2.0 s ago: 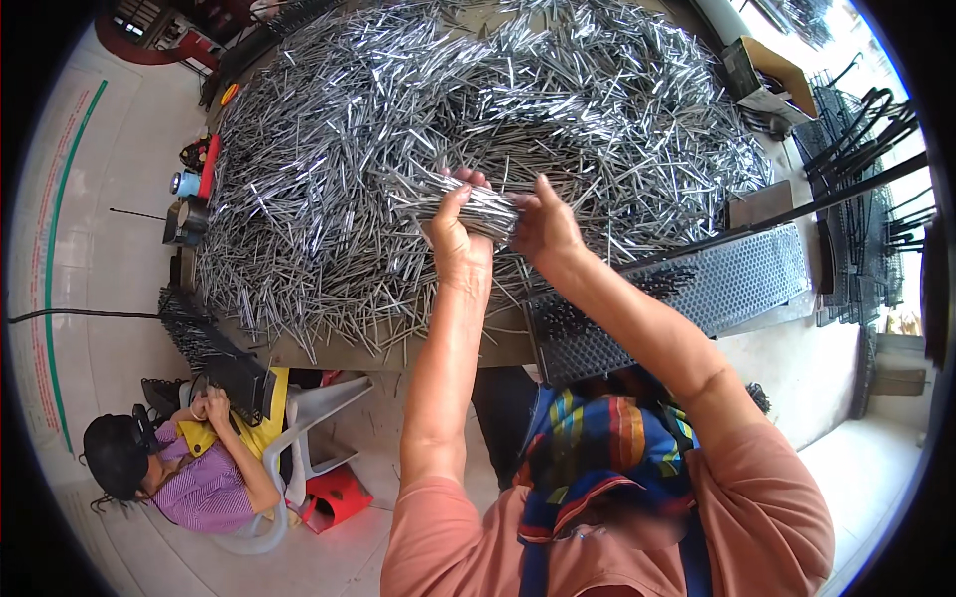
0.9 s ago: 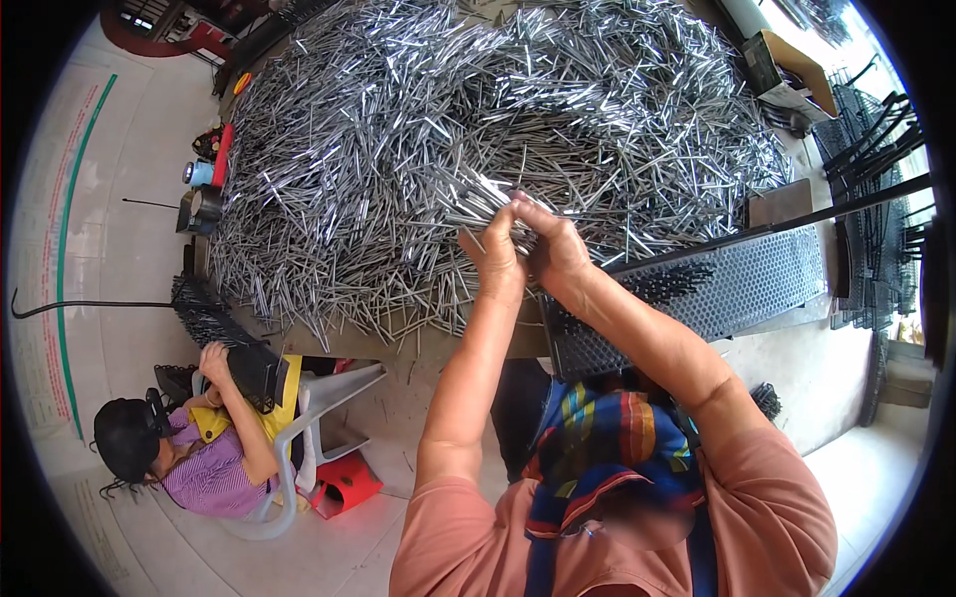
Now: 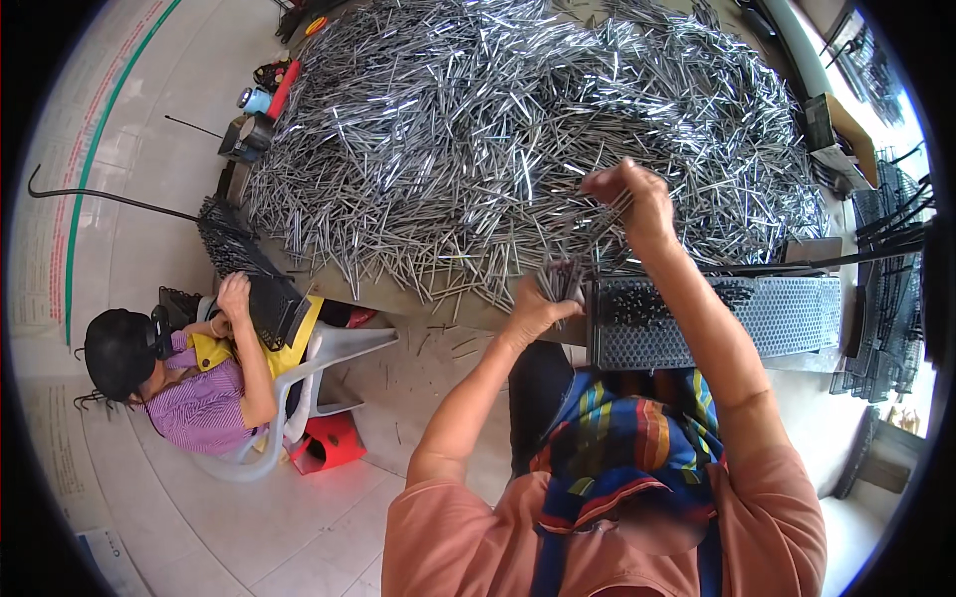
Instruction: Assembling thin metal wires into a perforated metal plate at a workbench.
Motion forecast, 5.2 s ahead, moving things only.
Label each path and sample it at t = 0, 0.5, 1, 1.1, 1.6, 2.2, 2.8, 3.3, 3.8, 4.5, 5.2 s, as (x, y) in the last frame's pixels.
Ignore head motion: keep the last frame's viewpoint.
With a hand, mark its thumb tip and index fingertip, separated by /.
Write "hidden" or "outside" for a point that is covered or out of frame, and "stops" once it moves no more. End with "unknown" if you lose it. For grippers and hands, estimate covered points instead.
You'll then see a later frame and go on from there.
bundle of thin metal wires: (560, 284) (519, 265) (627, 433) (626, 424) (633, 399) (622, 405) (642, 383) (645, 383) (643, 384) (634, 385) (634, 382)
left hand: (580, 306)/(580, 272) (546, 273)/(543, 254) (638, 451)/(649, 420) (639, 448)/(647, 418) (647, 415)/(653, 384) (634, 421)/(641, 404) (657, 402)/(657, 379) (658, 402)/(658, 374) (659, 400)/(660, 379) (655, 401)/(652, 380) (654, 397)/(652, 376)
right hand: (626, 161)/(602, 183) (605, 254)/(603, 227) (641, 396)/(603, 393) (676, 360)/(633, 364) (656, 392)/(660, 391) (705, 352)/(706, 350) (706, 322)/(708, 313) (698, 320)/(701, 312) (695, 324)/(699, 317) (692, 325)/(696, 320) (688, 328)/(692, 321)

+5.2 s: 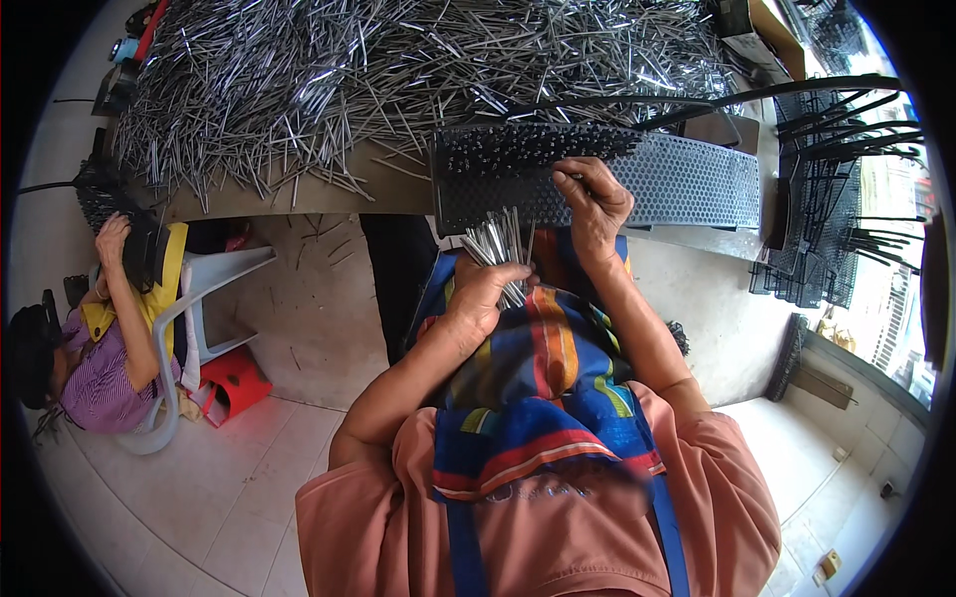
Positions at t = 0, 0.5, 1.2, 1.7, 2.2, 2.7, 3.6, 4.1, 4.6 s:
bundle of thin metal wires: (499, 251) (500, 251) (496, 244) (501, 247) (494, 250) (496, 251) (482, 265) (513, 251) (477, 253)
left hand: (527, 267)/(521, 242) (527, 267)/(523, 244) (521, 259)/(517, 235) (528, 263)/(521, 230) (524, 265)/(517, 245) (523, 268)/(517, 243) (503, 292)/(510, 255) (453, 260)/(470, 249) (506, 266)/(502, 241)
right hand: (556, 178)/(560, 169) (538, 171)/(542, 162) (543, 179)/(526, 148) (532, 218)/(535, 181) (576, 165)/(579, 163) (553, 188)/(555, 174) (521, 262)/(512, 211) (502, 285)/(496, 261) (482, 310)/(484, 289)

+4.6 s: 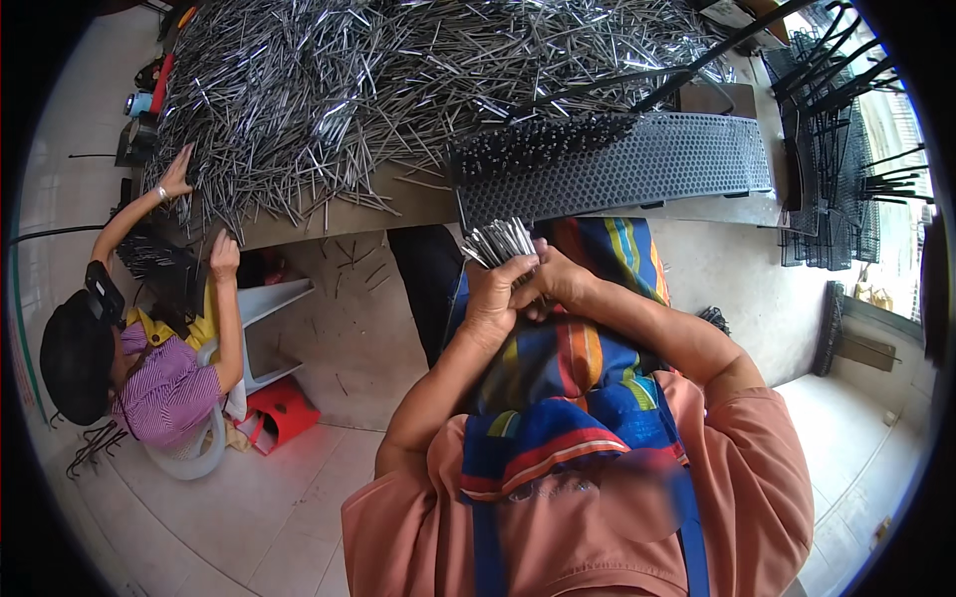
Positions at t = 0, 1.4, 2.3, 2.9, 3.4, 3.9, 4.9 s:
bundle of thin metal wires: (502, 249) (498, 285) (479, 256) (478, 255) (479, 258) (488, 251) (497, 254)
left hand: (530, 257)/(523, 235) (517, 294)/(517, 269) (506, 265)/(499, 250) (503, 261)/(502, 248) (507, 264)/(501, 248) (514, 259)/(510, 245) (523, 266)/(516, 237)
right hand: (513, 302)/(513, 283) (540, 204)/(539, 201) (485, 183)/(483, 173) (469, 186)/(468, 178) (515, 210)/(518, 215) (517, 177)/(514, 170) (521, 207)/(523, 199)

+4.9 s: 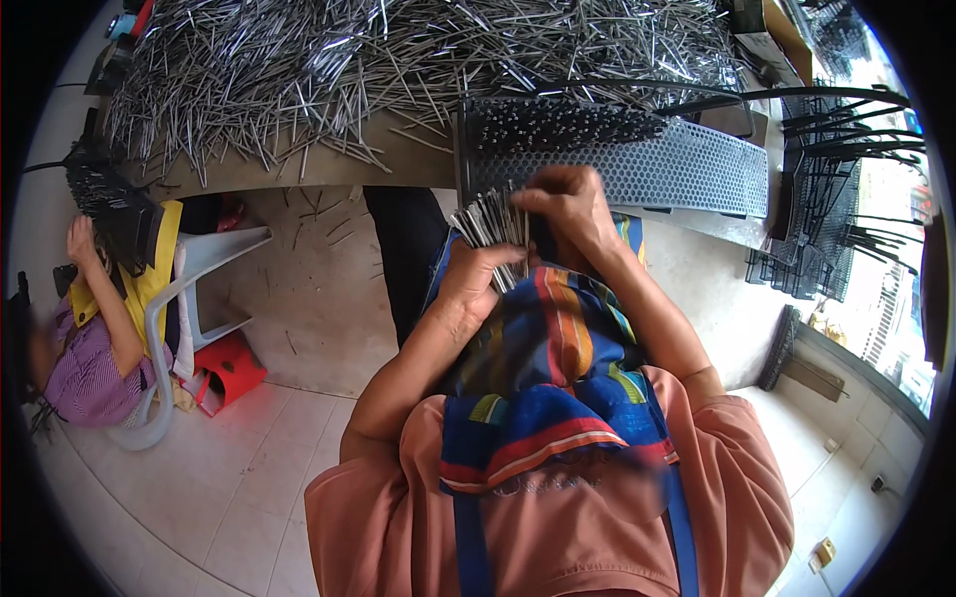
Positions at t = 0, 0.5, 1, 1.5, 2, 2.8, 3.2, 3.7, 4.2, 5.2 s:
bundle of thin metal wires: (496, 233) (495, 233) (498, 234) (498, 229) (505, 233) (511, 230) (517, 230) (518, 224) (525, 230) (525, 228)
left hand: (522, 250)/(518, 218) (526, 246)/(522, 231) (526, 243)/(524, 227) (527, 244)/(522, 222) (534, 252)/(530, 220) (536, 246)/(532, 225) (540, 248)/(541, 233) (543, 244)/(541, 222) (554, 247)/(550, 221) (551, 242)/(549, 231)
right hand: (532, 188)/(534, 179) (558, 148)/(560, 141) (541, 165)/(541, 151) (529, 154)/(529, 144) (548, 178)/(551, 142) (570, 154)/(575, 145) (555, 159)/(561, 148) (545, 151)/(552, 143) (573, 201)/(574, 206) (580, 155)/(584, 146)

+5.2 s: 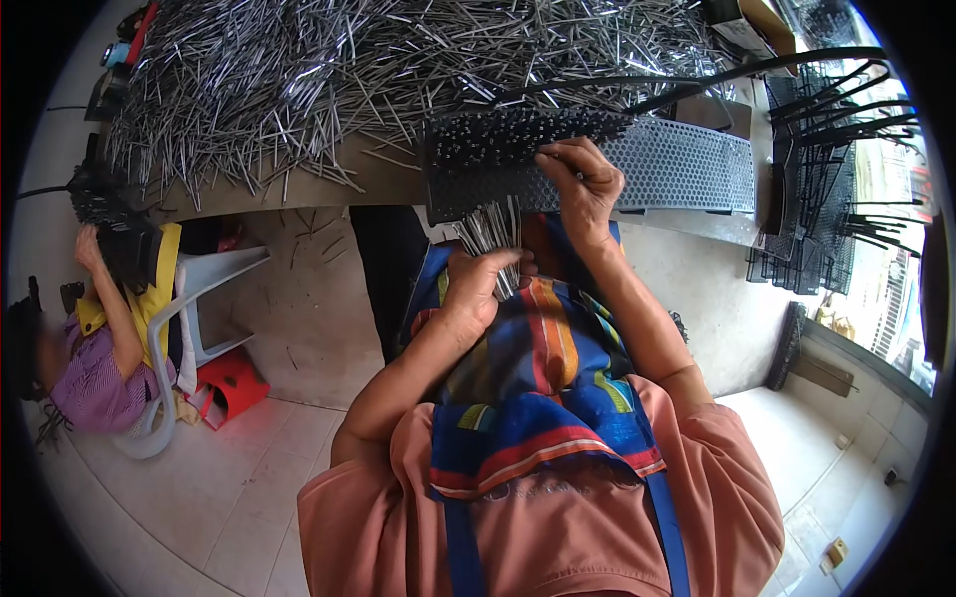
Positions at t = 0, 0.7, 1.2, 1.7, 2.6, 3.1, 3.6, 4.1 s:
bundle of thin metal wires: (493, 239) (495, 233) (494, 237) (504, 235) (531, 227) stops
left hand: (519, 251)/(517, 240) (524, 245)/(521, 229) (522, 253)/(520, 233) (531, 251)/(526, 227) (556, 244)/(557, 224) (549, 245)/(546, 230) stops
right hand: (540, 162)/(542, 153) (539, 171)/(535, 146) (541, 162)/(542, 152) (537, 165)/(541, 156) (580, 149)/(582, 137) (568, 156)/(569, 142) (566, 149)/(567, 139) (554, 147)/(558, 138)

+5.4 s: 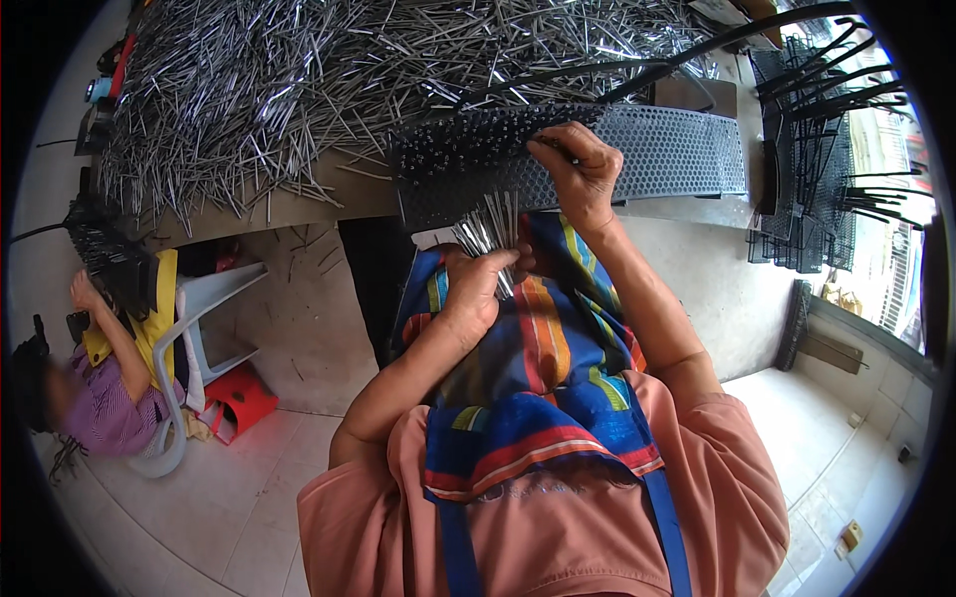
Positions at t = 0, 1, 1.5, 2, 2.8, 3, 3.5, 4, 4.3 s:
bundle of thin metal wires: (490, 237) (488, 238) (494, 241) (486, 235) (484, 235) (484, 233) (490, 244) (456, 252) (456, 251)
left hand: (516, 253)/(511, 228) (514, 258)/(510, 228) (520, 262)/(519, 232) (515, 247)/(510, 231) (509, 248)/(506, 228) (510, 246)/(508, 230) (518, 251)/(517, 232) (482, 258)/(483, 245) (484, 256)/(485, 241)
right hand: (535, 148)/(541, 139) (522, 153)/(523, 141) (520, 209)/(525, 209) (563, 157)/(565, 149) (543, 147)/(541, 138) (535, 145)/(537, 135) (516, 220)/(524, 229) (539, 161)/(542, 155) (525, 161)/(528, 152)

